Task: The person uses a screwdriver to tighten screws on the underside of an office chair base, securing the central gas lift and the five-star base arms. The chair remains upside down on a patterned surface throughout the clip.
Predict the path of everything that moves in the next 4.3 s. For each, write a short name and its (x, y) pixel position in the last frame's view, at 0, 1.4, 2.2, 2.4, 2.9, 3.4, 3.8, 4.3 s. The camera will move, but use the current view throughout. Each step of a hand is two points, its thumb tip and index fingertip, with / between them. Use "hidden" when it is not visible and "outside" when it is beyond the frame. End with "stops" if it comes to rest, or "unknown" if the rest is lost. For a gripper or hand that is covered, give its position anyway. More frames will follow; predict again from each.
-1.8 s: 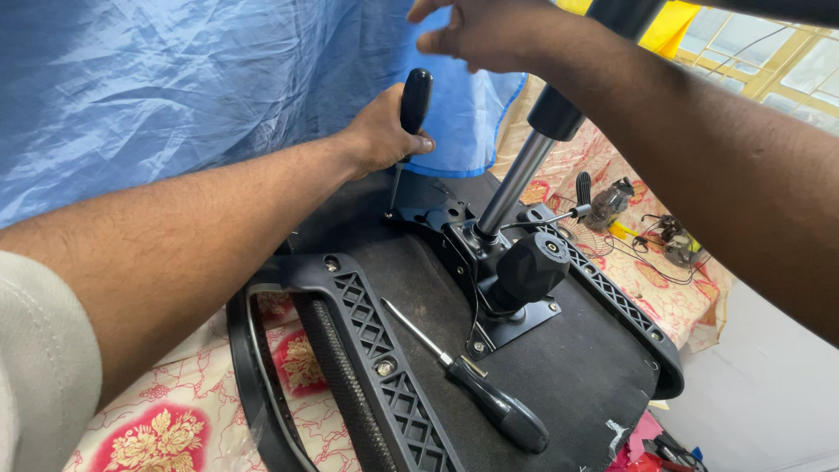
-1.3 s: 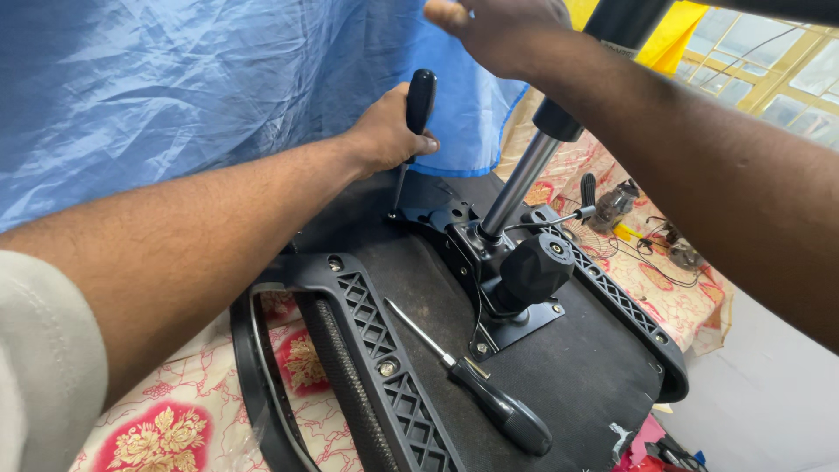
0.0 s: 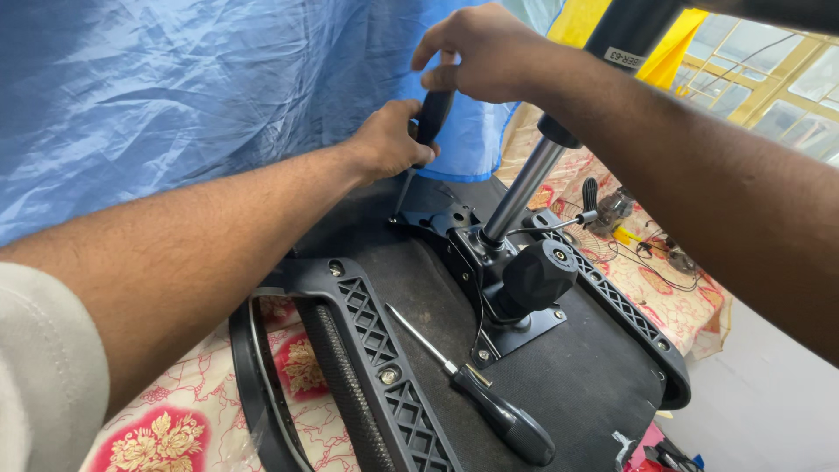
black-handled screwdriver: (427, 128) (439, 130) (440, 134) (447, 131) (436, 134) (446, 136) (442, 134) (430, 137)
left hand: (429, 157)/(432, 129) (467, 145)/(441, 110) (465, 136)/(445, 119) (464, 148)/(457, 143) (462, 152)/(454, 146) (477, 138)/(455, 127) (479, 138)/(467, 136) (466, 145)/(448, 134)
right hand: (432, 82)/(427, 67) (447, 113)/(435, 99) (431, 104)/(466, 115) (432, 96)/(466, 118) (421, 105)/(435, 104) (436, 102)/(445, 104) (412, 101)/(431, 98) (428, 104)/(431, 103)

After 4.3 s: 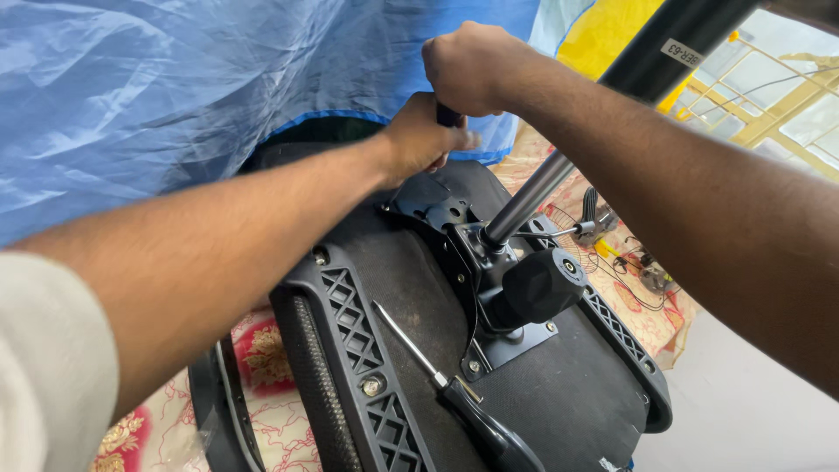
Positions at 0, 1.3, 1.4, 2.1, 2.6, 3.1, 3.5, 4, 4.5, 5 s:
black-handled screwdriver: (446, 121) (483, 210) (498, 225) (697, 296) (642, 187) (589, 172) (566, 187) (563, 165) (552, 148) (557, 148)
small silver screw: (468, 389) hidden hidden (455, 358) (562, 232) (497, 236) (505, 206) (405, 196) hidden hidden
left hand: (485, 136)/(466, 121) (507, 380)/(479, 334) (499, 416)/(478, 375) (479, 334)/(454, 326) (574, 223)/(561, 227) (515, 233)/(501, 231) (520, 207)/(508, 211) (413, 181)/(417, 188) (433, 185)/(437, 187) (427, 190)/(422, 192)
right hand: (451, 83)/(453, 83) (485, 239)/(478, 197) (511, 252)/(499, 211) (713, 320)/(688, 285) (649, 202)/(634, 182) (600, 177)/(583, 166) (578, 190)/(560, 178) (575, 169)/(557, 159) (562, 154)/(546, 141) (567, 152)/(551, 139)

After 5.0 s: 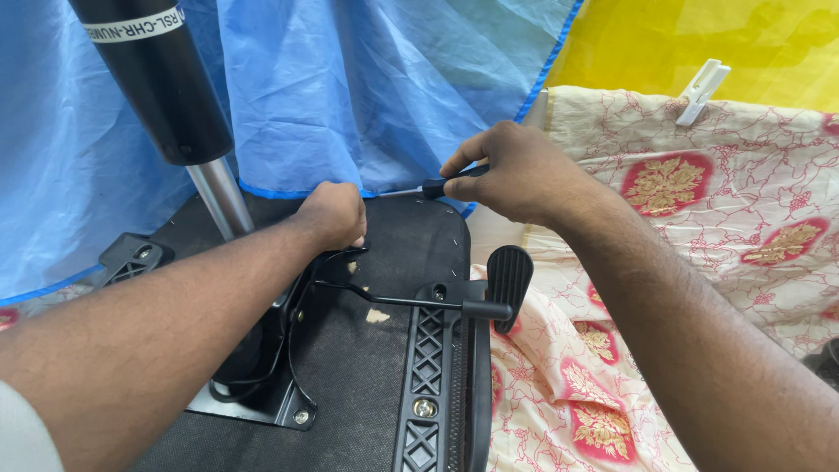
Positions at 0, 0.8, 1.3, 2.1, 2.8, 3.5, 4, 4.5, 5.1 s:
black-handled screwdriver: (443, 186) (433, 181) (443, 187) (427, 163) outside (363, 411) outside (404, 446) (414, 451)
left hand: (358, 231)/(355, 233) (362, 238)/(358, 223) (349, 228)/(360, 235) (448, 232)/(443, 213) (146, 148)/(100, 124) (166, 67)/(150, 52) (179, 68)/(167, 54) (189, 73)/(179, 63) (196, 70)/(183, 70)
right hand: (450, 192)/(447, 175) (445, 190)/(439, 172) (454, 193)/(449, 175) (444, 103)/(437, 79) (464, 410)/(482, 391) (444, 374)/(446, 358) (430, 451)/(470, 405) (418, 367)/(458, 346) (484, 386)/(513, 363)

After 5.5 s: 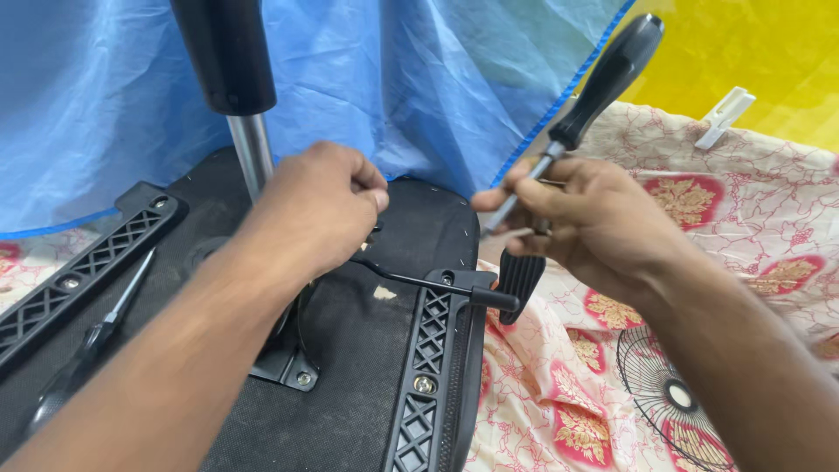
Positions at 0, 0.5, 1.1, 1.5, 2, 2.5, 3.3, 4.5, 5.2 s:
black-handled screwdriver: (577, 121) (442, 112) (406, 135) (380, 122) (391, 123) (370, 116) (376, 116) (386, 124) (378, 120)
left hand: (375, 199)/(371, 190) (367, 216)/(367, 212) (381, 216)/(374, 209) (378, 211)/(365, 203) (413, 152)/(400, 128) (400, 129)/(389, 97) (407, 131)/(396, 108) (412, 142)/(400, 127) (409, 126)/(397, 103)
right hand: (534, 185)/(520, 194) (406, 161)/(410, 151) (387, 184)/(392, 176) (392, 96)/(369, 48) (426, 75)/(391, 69) (378, 16)/outside (378, 46)/(376, 33) (409, 79)/(385, 79) (406, 66)/(371, 75)

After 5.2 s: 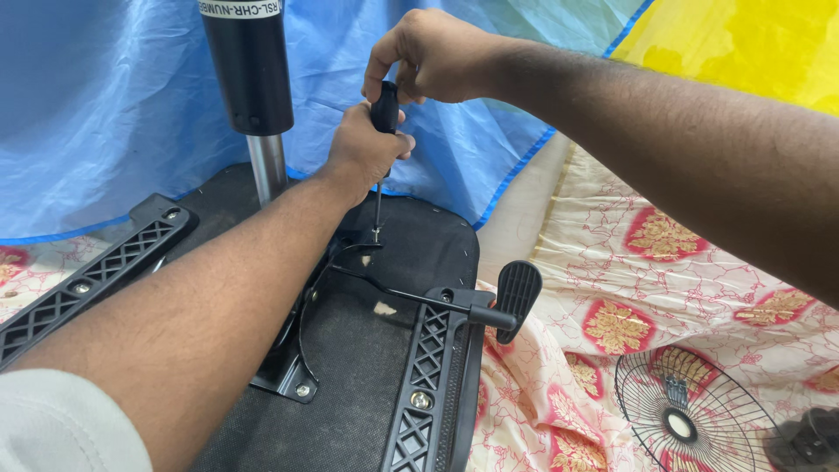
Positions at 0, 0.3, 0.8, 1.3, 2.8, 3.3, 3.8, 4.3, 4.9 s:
left hand: (412, 143)/(401, 121) (406, 146)/(397, 125) (408, 148)/(395, 128) (404, 147)/(395, 139) (412, 131)/(402, 137) (413, 134)/(401, 144) (418, 142)/(402, 132) (418, 151)/(404, 143) (412, 148)/(405, 147)
right hand: (410, 87)/(377, 96) (378, 50)/(405, 63) (415, 94)/(389, 88) (395, 125)/(368, 110) (400, 98)/(372, 85) (398, 100)/(369, 89) (405, 96)/(373, 99) (398, 114)/(367, 105) (392, 107)/(362, 90)

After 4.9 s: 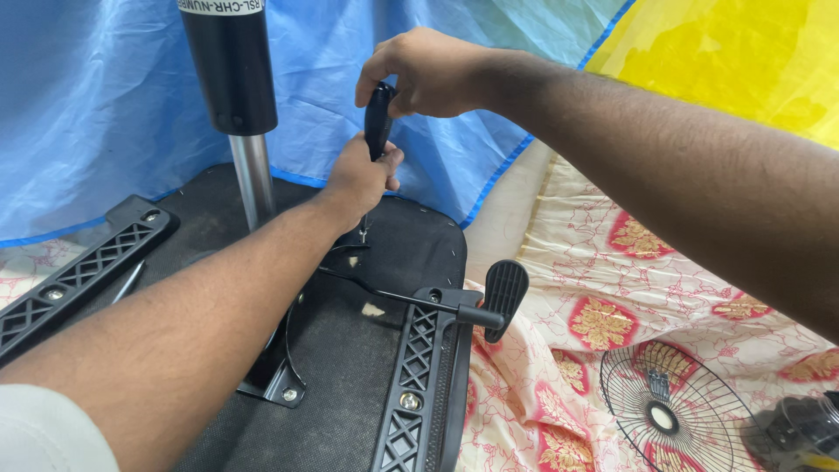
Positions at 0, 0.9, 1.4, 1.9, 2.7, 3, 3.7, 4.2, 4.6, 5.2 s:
black-handled screwdriver: (374, 147) (388, 156) (387, 149) (381, 153) (388, 149) (386, 146) (379, 152) (386, 147) (379, 150) (382, 160)
left hand: (404, 157)/(397, 156) (407, 164)/(391, 149) (395, 152)/(384, 122) (380, 150)/(384, 119) (397, 151)/(388, 138) (382, 138)/(377, 118) (401, 158)/(381, 131) (398, 157)/(381, 139) stops
right hand: (385, 117)/(355, 99) (376, 117)/(381, 99) (377, 109)/(382, 92) (378, 107)/(382, 88) (375, 112)/(398, 112) (377, 104)/(389, 103) (368, 120)/(378, 111) (372, 110)/(387, 104) (377, 109)/(390, 109) (362, 128)/(354, 98)

